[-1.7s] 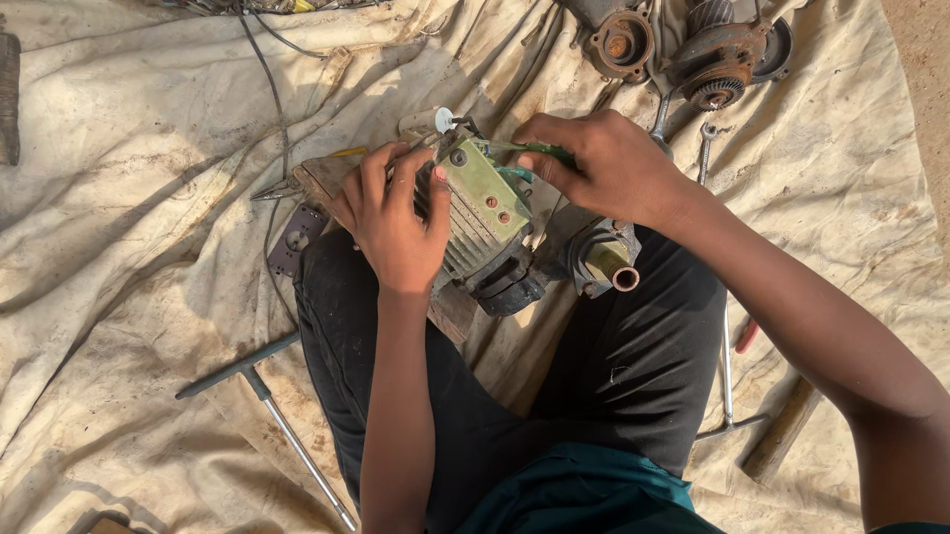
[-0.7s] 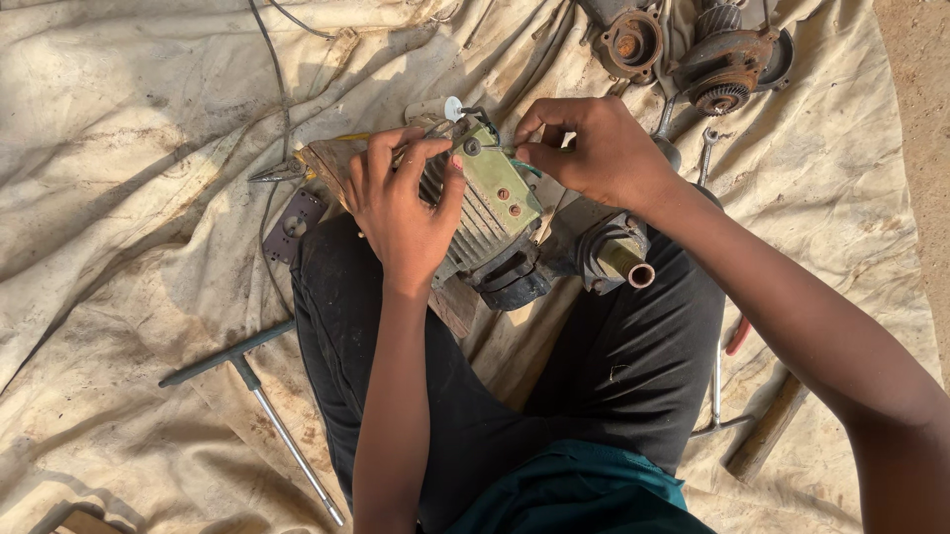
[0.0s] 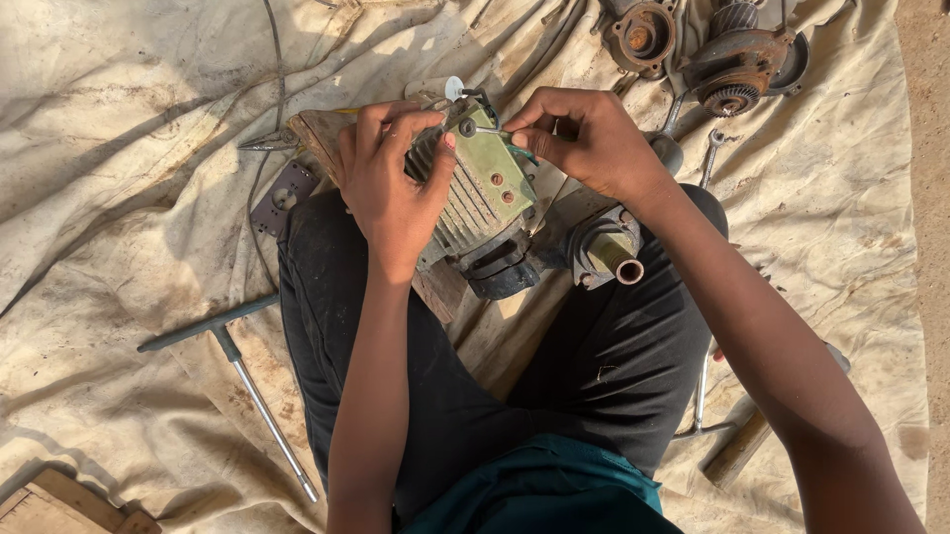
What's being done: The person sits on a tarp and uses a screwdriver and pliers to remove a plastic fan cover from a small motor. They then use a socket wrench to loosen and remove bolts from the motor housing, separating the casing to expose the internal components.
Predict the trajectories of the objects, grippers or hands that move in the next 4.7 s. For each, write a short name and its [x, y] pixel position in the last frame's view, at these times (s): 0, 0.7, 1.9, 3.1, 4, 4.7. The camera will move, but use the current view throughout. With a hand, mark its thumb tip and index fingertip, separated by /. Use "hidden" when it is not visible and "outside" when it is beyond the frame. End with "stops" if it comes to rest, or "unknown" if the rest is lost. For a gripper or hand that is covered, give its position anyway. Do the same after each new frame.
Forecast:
green-handled screwdriver: [525, 136] [527, 136] hidden hidden [529, 117] [533, 119]
left hand: [452, 140]/[438, 123] [438, 141]/[429, 128] [468, 141]/[464, 118] [480, 142]/[464, 117] [480, 129]/[473, 112] [480, 131]/[476, 115]
right hand: [517, 136]/[510, 132] [515, 141]/[507, 131] [511, 128]/[509, 119] [502, 127]/[490, 113] [512, 122]/[506, 111] [512, 132]/[508, 117]

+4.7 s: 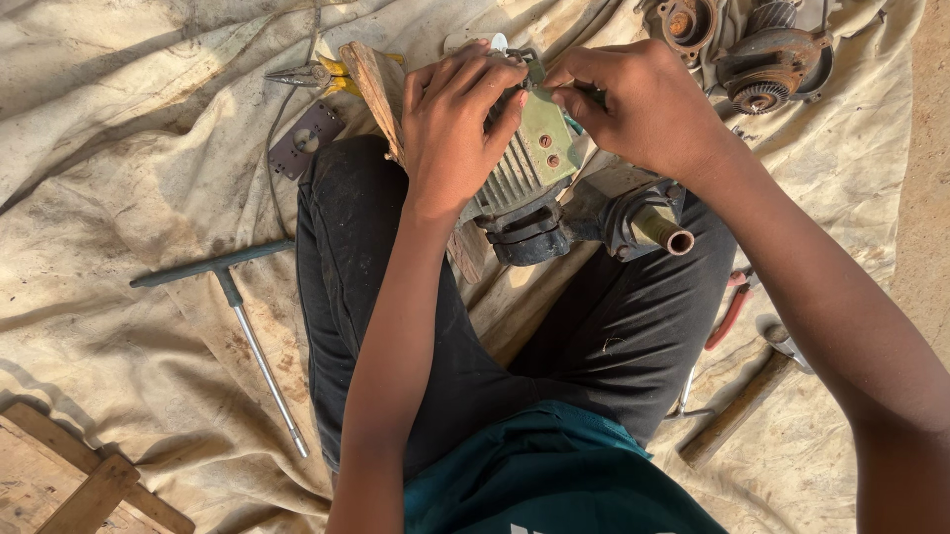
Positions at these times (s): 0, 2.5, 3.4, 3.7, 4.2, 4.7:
green-handled screwdriver: [579, 88] hidden [541, 173] [542, 258] [536, 248] [555, 172]
left hand: [521, 94]/[520, 76] [339, 100]/[338, 100] [381, 73]/[378, 69] [516, 102]/[518, 64] [491, 82]/[481, 73] [482, 79]/[494, 57]

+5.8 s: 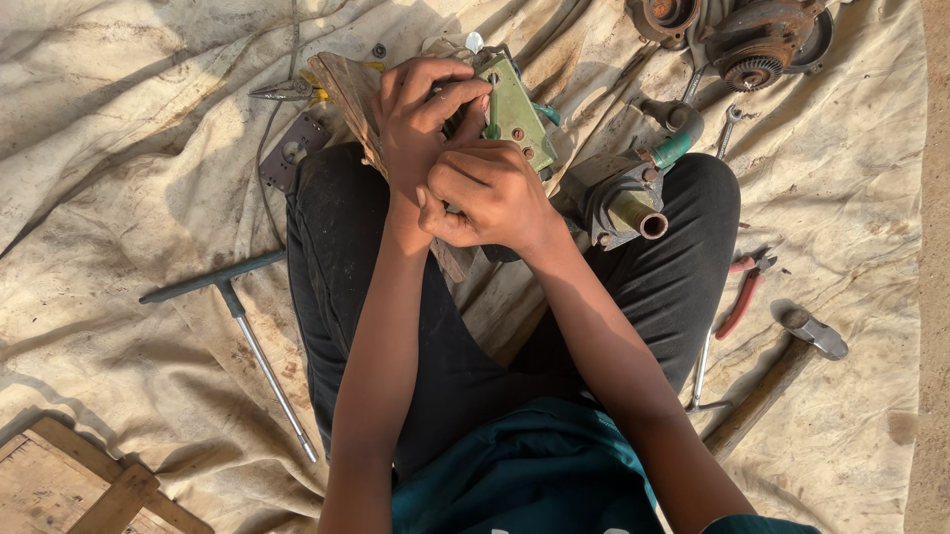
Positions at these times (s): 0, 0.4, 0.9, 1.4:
green-handled screwdriver: [491, 132] [588, 101] [578, 122] [585, 50]
left hand: [492, 103]/[488, 91] [476, 89]/[469, 77] [467, 93]/[467, 81] [465, 96]/[463, 77]
right hand: [430, 185]/[458, 194] [645, 91]/[644, 133] [709, 44]/[680, 102] outside

